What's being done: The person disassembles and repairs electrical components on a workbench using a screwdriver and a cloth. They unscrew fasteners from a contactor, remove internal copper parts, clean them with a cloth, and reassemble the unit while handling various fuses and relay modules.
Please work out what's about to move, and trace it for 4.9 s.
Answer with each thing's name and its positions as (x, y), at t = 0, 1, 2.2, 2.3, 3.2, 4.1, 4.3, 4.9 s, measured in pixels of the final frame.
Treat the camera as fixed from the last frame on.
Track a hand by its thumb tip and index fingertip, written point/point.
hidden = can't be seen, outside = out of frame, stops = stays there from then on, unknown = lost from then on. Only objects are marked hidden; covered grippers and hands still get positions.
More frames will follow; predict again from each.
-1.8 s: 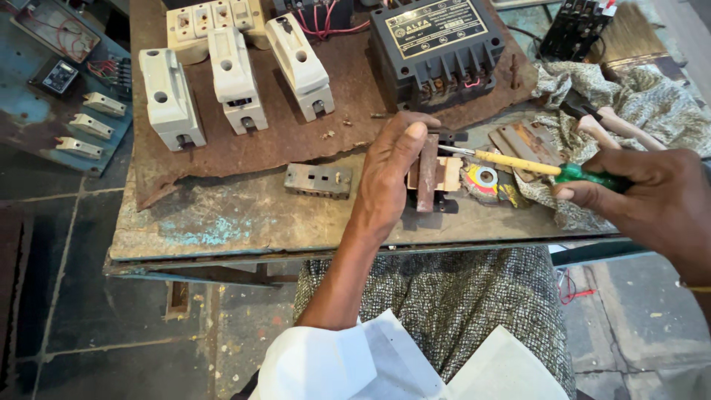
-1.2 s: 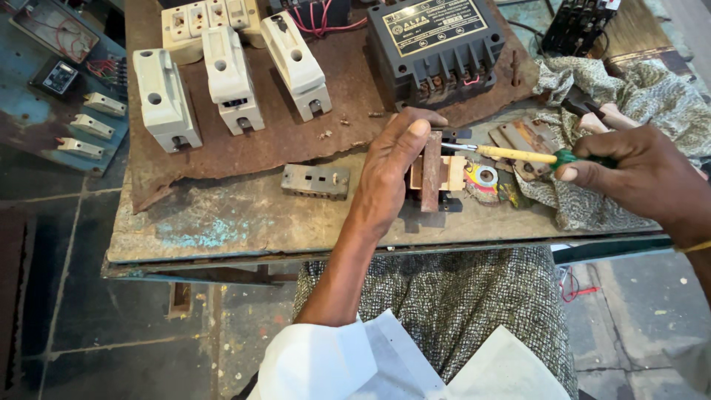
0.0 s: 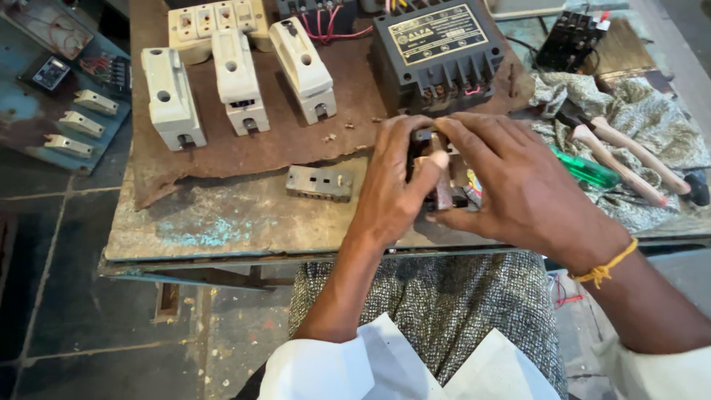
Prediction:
black contactor housing: (428, 169) (442, 172) (442, 166) (442, 166) (443, 168) (440, 166) (439, 166) (434, 161)
cream coil bobbin: hidden (453, 174) (457, 153) (457, 153) (463, 159) (454, 162) (459, 161) (453, 148)
rusty E-shaped iron core: (442, 176) (468, 175) (475, 143) (474, 142) (483, 153) hidden hidden (449, 142)
left hand: (437, 163)/(429, 123) (443, 211)/(441, 123) (447, 203)/(434, 115) stops
right hand: (437, 217)/(442, 115) (474, 216)/(468, 127) (471, 162)/(460, 117) (474, 161)/(460, 117) (458, 176)/(451, 120) (457, 177)/(450, 120) (459, 177)/(448, 121) (499, 169)/(491, 95)

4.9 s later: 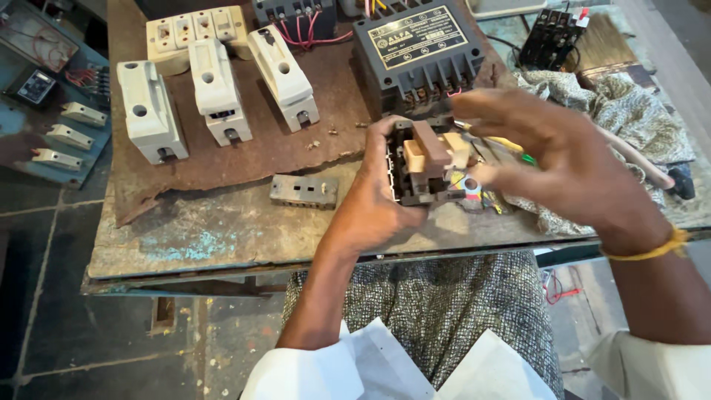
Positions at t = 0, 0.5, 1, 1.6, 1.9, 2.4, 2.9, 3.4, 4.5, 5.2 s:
cream coil bobbin: (435, 153) (415, 143) (410, 137) (410, 140) (415, 145) (425, 145) (434, 148) (427, 146) (421, 149) (435, 171)
rusty E-shaped iron core: (431, 148) (394, 135) (387, 131) (395, 136) (405, 139) (420, 138) (439, 136) (434, 132) (426, 133) (436, 164)
left hand: (434, 207)/(407, 117) (411, 222)/(398, 112) (408, 218)/(388, 108) (414, 215)/(385, 115) (424, 217)/(394, 111) (432, 211)/(399, 118) (434, 184)/(392, 121) (432, 187)/(382, 121) (434, 187)/(374, 120) (431, 216)/(407, 122)
right hand: (477, 175)/(467, 102) (471, 187)/(459, 154) (458, 173)/(458, 158) (447, 187)/(451, 175) (459, 181)/(460, 177) (462, 191)/(465, 176) (440, 180)/(457, 156) (448, 166)/(448, 156) (468, 168)/(469, 158) (527, 160)/(506, 150)

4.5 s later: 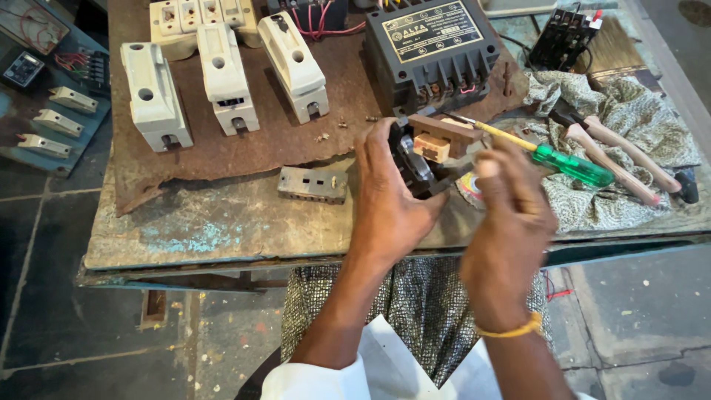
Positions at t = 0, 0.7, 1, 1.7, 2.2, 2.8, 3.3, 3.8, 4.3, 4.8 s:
black contactor housing: (422, 161) (432, 165) (415, 170) (416, 186) (422, 185) (417, 176) (430, 177) (430, 179) (429, 179) (435, 180)
cream coil bobbin: (437, 144) (449, 167) (434, 174) (441, 189) (448, 197) (445, 194) (451, 181) (443, 182) (447, 177) (457, 153)
rusty E-shaped iron core: (443, 129) (451, 160) (432, 168) (443, 186) (449, 198) (448, 195) (454, 177) (453, 175) (458, 161) (478, 148)
thin metal retaining pin: hidden (496, 143) (488, 149) hidden hidden (373, 120) stops
left hand: (448, 184)/(391, 113) (442, 214)/(424, 116) (409, 212)/(404, 118) (417, 224)/(409, 136) (420, 224)/(415, 146) (418, 224)/(412, 141) (438, 219)/(422, 130) (433, 214)/(416, 130) (431, 215)/(420, 129) (441, 222)/(429, 134)
right hand: (485, 165)/(485, 155) (542, 159)/(520, 148) (525, 164)/(493, 160) (480, 116)/(470, 99) (371, 112)/(366, 96) (406, 26)/(391, 19) (453, 219)/(459, 150) (431, 210)/(461, 144) (467, 187)/(453, 142) (466, 161)/(451, 123)

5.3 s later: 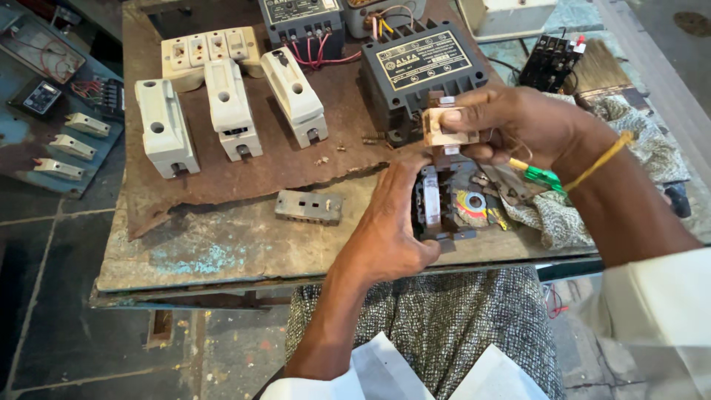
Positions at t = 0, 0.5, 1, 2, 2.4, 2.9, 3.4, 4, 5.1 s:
black contactor housing: (438, 201) (437, 200) (428, 189) (402, 177) (391, 172) stops
cream coil bobbin: (449, 127) (467, 168) (503, 138) (481, 178) (489, 191) (482, 192) (488, 194) (513, 168) (516, 143)
rusty E-shaped iron core: (443, 128) (484, 168) (506, 148) (477, 185) (484, 196) (476, 198) (475, 206) (464, 196) (465, 189)
left hand: (436, 239)/(428, 161) (441, 243)/(434, 158) (438, 230)/(414, 153) (463, 220)/(471, 138) (473, 232)/(484, 146) (464, 230)/(476, 153) (457, 225)/(484, 154) (458, 228)/(478, 154) (471, 220)/(463, 144)
right hand: (447, 119)/(441, 144) (467, 184)/(457, 167) (511, 124)/(483, 151) (487, 175)/(471, 186) (503, 176)/(476, 184) (492, 200)/(474, 190) (500, 204)/(484, 192) (529, 181)/(508, 166) (516, 164)/(516, 152)

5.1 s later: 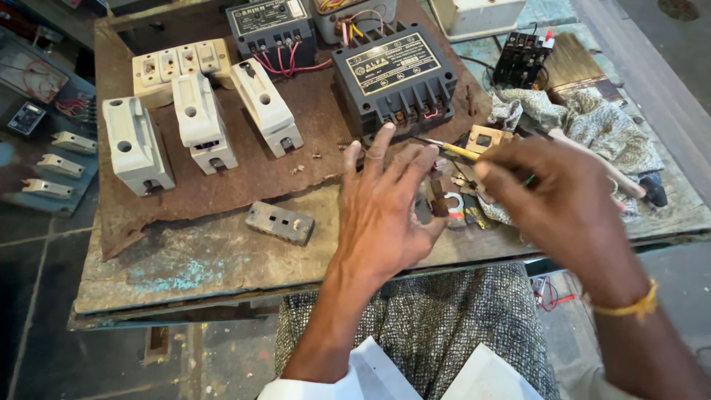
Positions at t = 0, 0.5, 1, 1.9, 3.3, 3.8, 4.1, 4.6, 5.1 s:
black contactor housing: (360, 180) (360, 180) (360, 180) (360, 180) (391, 209) (381, 202) (387, 202) (397, 191) (405, 196)
rusty E-shaped iron core: (438, 192) (436, 190) (421, 195) (457, 182) hidden hidden hidden hidden hidden
left hand: (446, 223)/(432, 148) (419, 216)/(423, 148) (428, 225)/(409, 153) (446, 232)/(412, 148) (405, 244)/(386, 161) (399, 231)/(349, 151) (407, 222)/(344, 155) (415, 217)/(374, 147) (425, 223)/(370, 156)
right hand: (485, 166)/(486, 153) (438, 203)/(449, 179) (449, 210)/(465, 174) (458, 208)/(462, 189) (400, 210)/(408, 183) (409, 208)/(408, 191) (421, 221)/(419, 187) (425, 222)/(422, 187) (437, 208)/(411, 183)

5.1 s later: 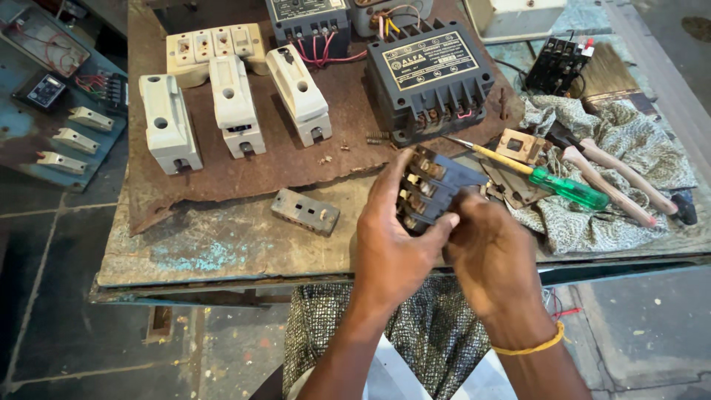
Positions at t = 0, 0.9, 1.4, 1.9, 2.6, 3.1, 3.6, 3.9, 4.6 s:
black contactor housing: (435, 191) (432, 188) (382, 178) (409, 185) (390, 200) stops
contact carrier with copper contacts: hidden hidden (471, 205) (486, 193) (488, 189) (485, 183) (496, 178) (505, 177) (506, 175)
left hand: (453, 219)/(404, 148) (453, 224)/(408, 138) (404, 190)/(354, 143) (407, 196)/(384, 154) (474, 200)/(478, 177) (469, 193)/(476, 181) (471, 184)/(479, 172) (481, 185)/(493, 170) (475, 171)/(483, 157)
right hand: (466, 205)/(439, 179) (499, 174)/(444, 167) (509, 167)/(460, 171) (530, 156)/(473, 153) (502, 181)/(480, 154) (501, 176)/(495, 165) (515, 170)/(509, 161) (521, 170)/(511, 158) (526, 176)/(521, 156)

